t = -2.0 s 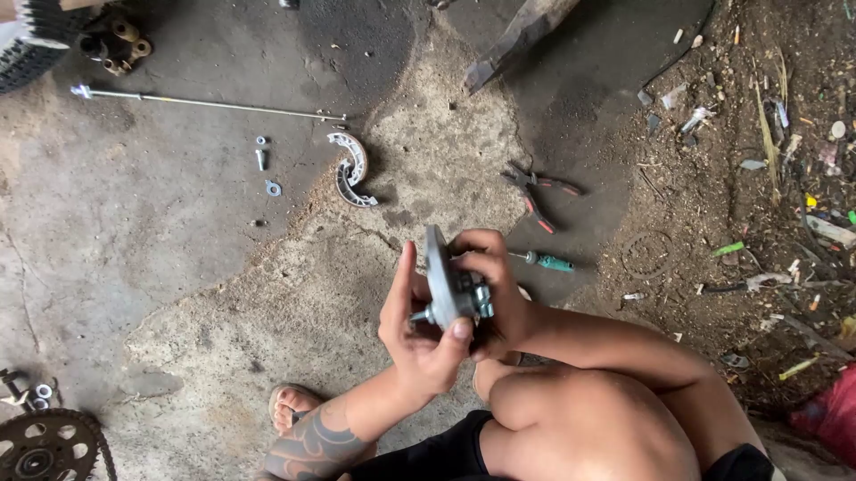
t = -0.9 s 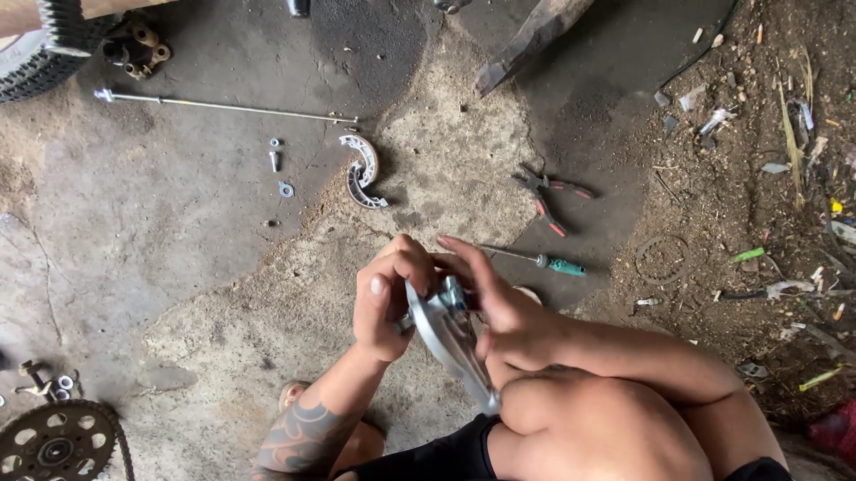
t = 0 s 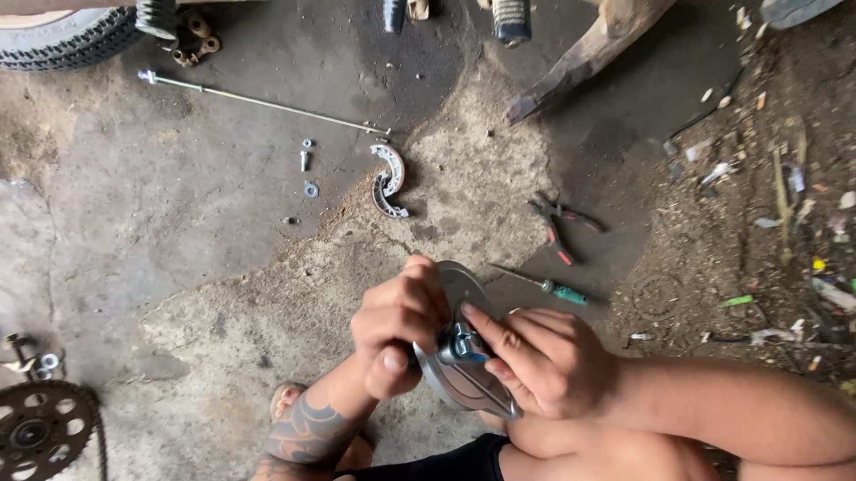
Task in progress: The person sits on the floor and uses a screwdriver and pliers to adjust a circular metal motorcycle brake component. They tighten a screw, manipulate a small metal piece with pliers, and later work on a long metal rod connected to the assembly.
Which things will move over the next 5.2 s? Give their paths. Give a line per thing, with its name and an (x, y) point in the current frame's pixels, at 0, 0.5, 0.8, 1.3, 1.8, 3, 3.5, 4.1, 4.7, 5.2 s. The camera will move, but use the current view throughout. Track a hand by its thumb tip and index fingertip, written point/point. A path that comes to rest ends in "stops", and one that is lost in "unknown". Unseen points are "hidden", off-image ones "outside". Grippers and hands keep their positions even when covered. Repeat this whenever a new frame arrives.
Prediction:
round silver brake backing plate: (457, 341) (423, 328) (425, 352) (435, 358) (425, 326) (426, 354) outside (460, 299) (455, 276) (458, 280)
small metal brake lever arm: (469, 346) (451, 318) (457, 325) (457, 336) (451, 356) (412, 396) outside (452, 296) (444, 266) (444, 270)
green-handled screwdriver: (548, 286) (548, 286) (548, 286) (548, 286) (548, 286) hidden (593, 396) (510, 276) (497, 282) (507, 263)
left hand: (399, 354)/(435, 351) (358, 351)/(416, 345) (360, 356)/(420, 354) (370, 361)/(422, 363) (354, 397)/(419, 377) (263, 323)/(356, 346) (422, 350)/(454, 410) (392, 239)/(437, 248) (460, 282)/(454, 240) (462, 282)/(456, 245)
right hand: (491, 370)/(467, 308) (468, 343)/(458, 290) (479, 341)/(466, 313) (474, 346)/(463, 312) (462, 367)/(457, 314) (543, 282)/(547, 272) (634, 380)/(608, 367) (474, 274)/(475, 253) (477, 271)/(478, 268) (499, 271)/(496, 262)

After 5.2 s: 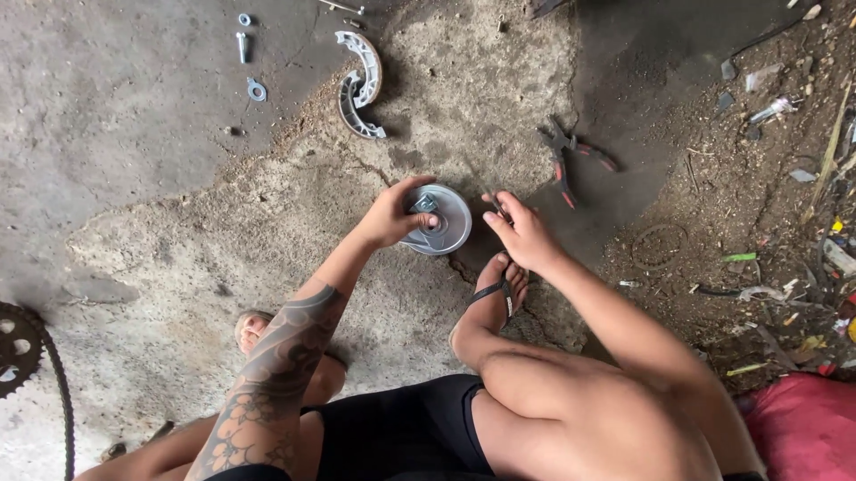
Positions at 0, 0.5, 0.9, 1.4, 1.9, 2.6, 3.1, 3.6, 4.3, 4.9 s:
round silver brake backing plate: (437, 220) (442, 220) (443, 222) (443, 223) (443, 223) (443, 227) (440, 225) (428, 224) (423, 224) (408, 234)
small metal brake lever arm: (423, 207) (431, 206) (434, 205) (433, 206) (431, 207) (429, 209) (425, 207) (412, 208) (404, 208) (424, 202)
green-handled screwdriver: (496, 206) (516, 204) (515, 198) (516, 188) (515, 204) (552, 176) (520, 220) stops
red and black pliers: (567, 152) (567, 152) (567, 152) (567, 152) (567, 152) (567, 152) (567, 152) (575, 151) (565, 159) (644, 199)
left hand: (442, 224)/(439, 178) (429, 213)/(437, 178) (430, 212)/(444, 180) (429, 219)/(433, 162) (428, 220)/(437, 167) (438, 218)/(436, 189) (434, 217)/(427, 194) (415, 218)/(411, 197) (412, 219)/(405, 198) (429, 219)/(438, 184)
right hand: (487, 213)/(485, 201) (501, 209)/(503, 206) (503, 203)/(508, 205) (498, 198)/(509, 189) (495, 213)/(512, 209) (540, 185)/(547, 173) (556, 185)/(584, 168) (562, 184)/(568, 189) (551, 184)/(555, 182) (620, 284)/(624, 281)

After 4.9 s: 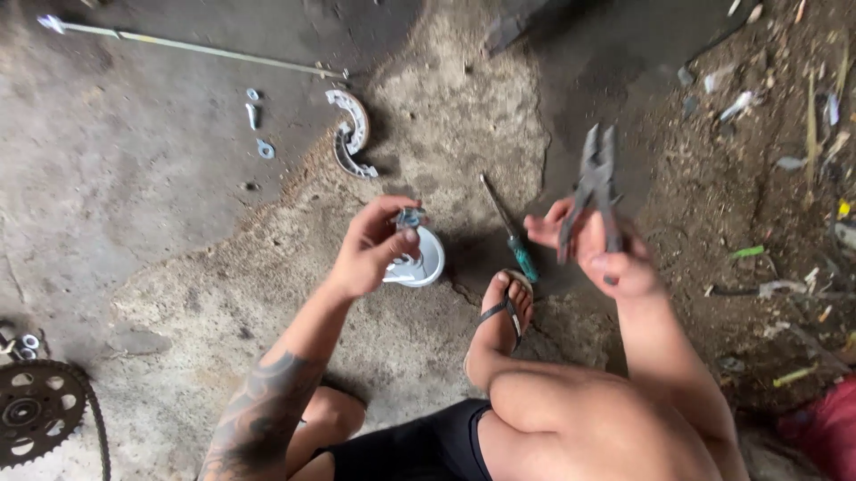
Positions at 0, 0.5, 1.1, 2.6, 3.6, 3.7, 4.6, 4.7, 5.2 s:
small metal brake lever arm: (408, 219) outside outside outside hidden hidden hidden (234, 388) (151, 425)
red and black pliers: (594, 187) (327, 354) outside outside (332, 430) (343, 406) (319, 386) (320, 385) (360, 298)
left hand: (414, 234)/(418, 203) outside outside outside (187, 410)/(182, 437) (183, 428)/(188, 434) (218, 369)/(214, 371) (228, 399)/(210, 389) (160, 445)/(208, 420)
right hand: (590, 268)/(595, 266) (468, 447)/(484, 381) outside outside/(396, 476) (391, 432)/(425, 416) (384, 387)/(425, 391) (349, 364)/(391, 376) (335, 365)/(382, 371) (365, 323)/(348, 285)

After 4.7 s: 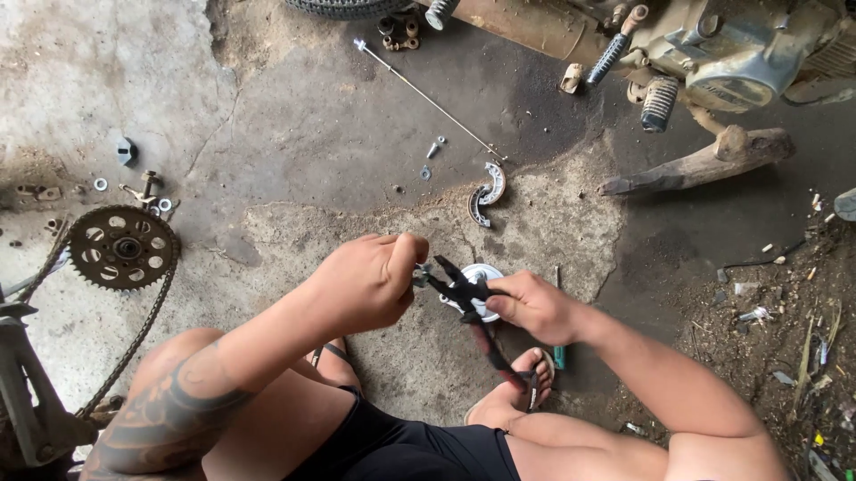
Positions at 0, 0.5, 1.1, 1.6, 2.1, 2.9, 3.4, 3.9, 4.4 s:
small metal brake lever arm: (420, 274) (420, 249) (434, 284) (434, 310) (425, 319) (419, 306) (419, 283) (424, 288) (425, 306)
red and black pliers: (471, 302) (552, 254) (499, 285) (482, 297) (470, 287) (490, 296) (484, 313) (450, 313) (430, 323)
left hand: (407, 280)/(411, 265) (423, 261)/(444, 266) (430, 291)/(402, 302) (433, 312)/(400, 321) (427, 324)/(416, 328) (427, 324)/(428, 303) (417, 248)/(389, 267) (406, 240)/(391, 268) (425, 264)/(401, 278)
right hand: (483, 296)/(502, 321) (545, 267)/(541, 244) (534, 291)/(516, 278) (519, 311)/(503, 296) (500, 333)/(489, 315) (507, 317)/(501, 297) (513, 320)/(500, 301) (494, 312)/(482, 294) (488, 352)/(481, 314)

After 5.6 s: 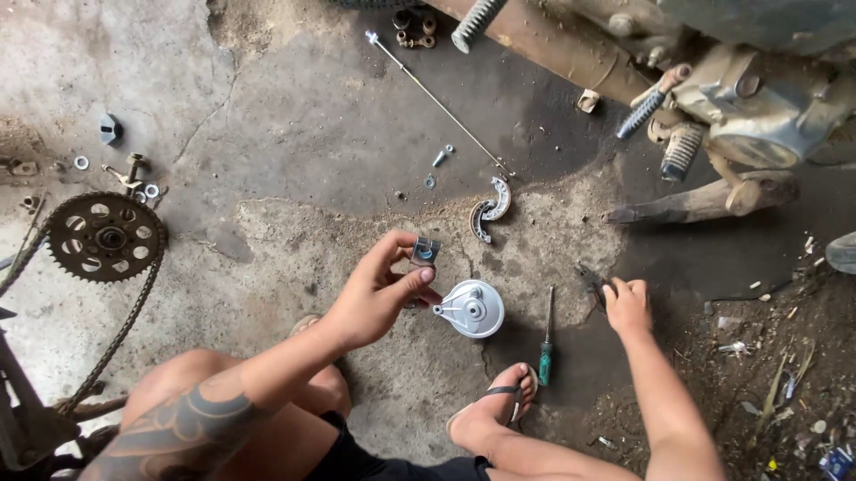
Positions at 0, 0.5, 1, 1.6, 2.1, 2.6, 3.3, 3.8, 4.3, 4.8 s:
round silver brake backing plate: (472, 309) (472, 309) (439, 337) hidden hidden hidden hidden hidden hidden hidden
small metal brake lever arm: (423, 254) (370, 288) (344, 329) hidden hidden hidden hidden hidden hidden hidden
red and black pliers: (593, 285) (594, 250) (594, 250) hidden hidden hidden hidden hidden hidden hidden
left hand: (428, 271)/(432, 248) (385, 293)/(368, 280) (366, 337)/(348, 324) unknown
right hand: (603, 286)/(611, 280) (457, 343)/(441, 288) (428, 388)/(437, 315) unknown

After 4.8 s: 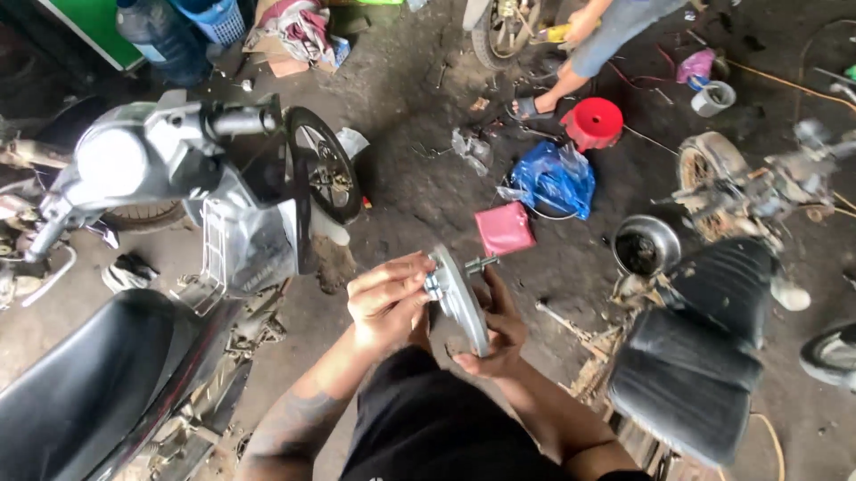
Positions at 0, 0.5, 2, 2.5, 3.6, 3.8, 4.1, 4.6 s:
round silver brake backing plate: (459, 299) (474, 78) outside outside outside outside outside outside
small metal brake lever arm: (432, 285) (443, 50) outside outside outside outside outside outside
left hand: (435, 297)/(428, 281) (447, 60)/(436, 44) outside outside outside outside outside outside
right hand: (455, 360)/(479, 313) (478, 102)/(488, 85) outside outside outside outside outside outside

